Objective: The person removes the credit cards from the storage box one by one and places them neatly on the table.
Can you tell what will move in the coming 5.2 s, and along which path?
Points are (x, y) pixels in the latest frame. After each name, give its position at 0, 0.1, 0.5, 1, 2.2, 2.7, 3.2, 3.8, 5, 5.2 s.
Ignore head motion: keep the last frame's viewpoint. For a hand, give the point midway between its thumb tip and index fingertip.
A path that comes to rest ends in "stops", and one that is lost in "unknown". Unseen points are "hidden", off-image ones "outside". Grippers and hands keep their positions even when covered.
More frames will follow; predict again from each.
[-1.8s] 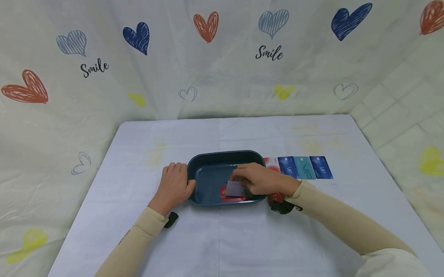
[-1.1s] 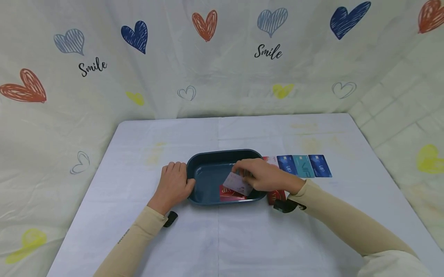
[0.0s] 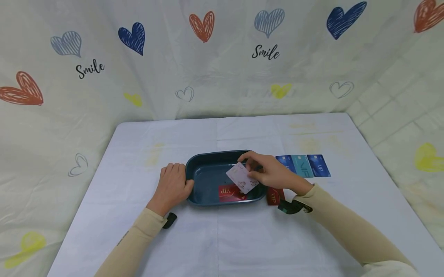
pale pink floral card: (242, 178) (243, 178) (246, 175) (251, 172) (271, 168) (280, 170) (288, 175) (291, 181) (295, 189) (295, 190)
right hand: (249, 169) (250, 168) (254, 166) (261, 163) (282, 162) (292, 162) (300, 167) (304, 174) (308, 183) (308, 184)

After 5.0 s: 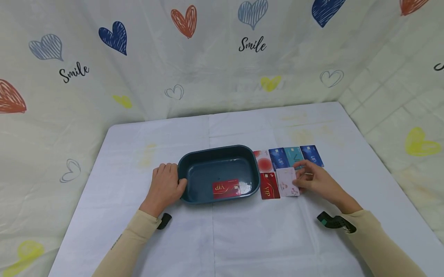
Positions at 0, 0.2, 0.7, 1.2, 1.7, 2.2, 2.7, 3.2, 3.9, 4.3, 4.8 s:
right hand: (300, 175) (299, 177) (298, 178) (298, 179) (300, 174) (295, 166) (283, 161) (272, 157) (251, 161) (241, 166) (231, 171)

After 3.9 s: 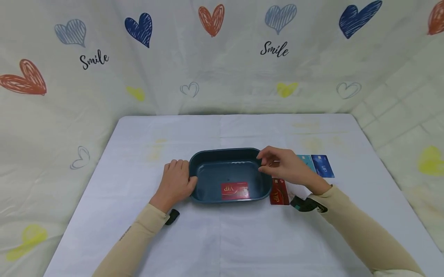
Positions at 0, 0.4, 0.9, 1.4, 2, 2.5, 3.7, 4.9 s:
right hand: (266, 166) (256, 169) (245, 173) (237, 177) (238, 180) (238, 187) stops

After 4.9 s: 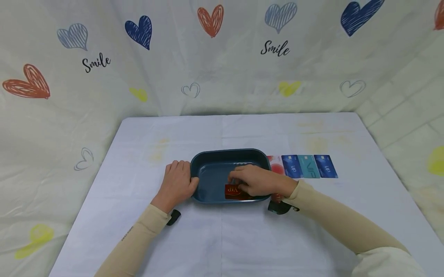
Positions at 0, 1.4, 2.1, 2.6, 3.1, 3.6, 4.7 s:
red VIP card: (239, 192) (243, 187) (251, 179) (263, 172) (281, 167) (295, 168) (317, 177)
right hand: (240, 187) (248, 181) (259, 175) (274, 168) (293, 163) (308, 162) (331, 171)

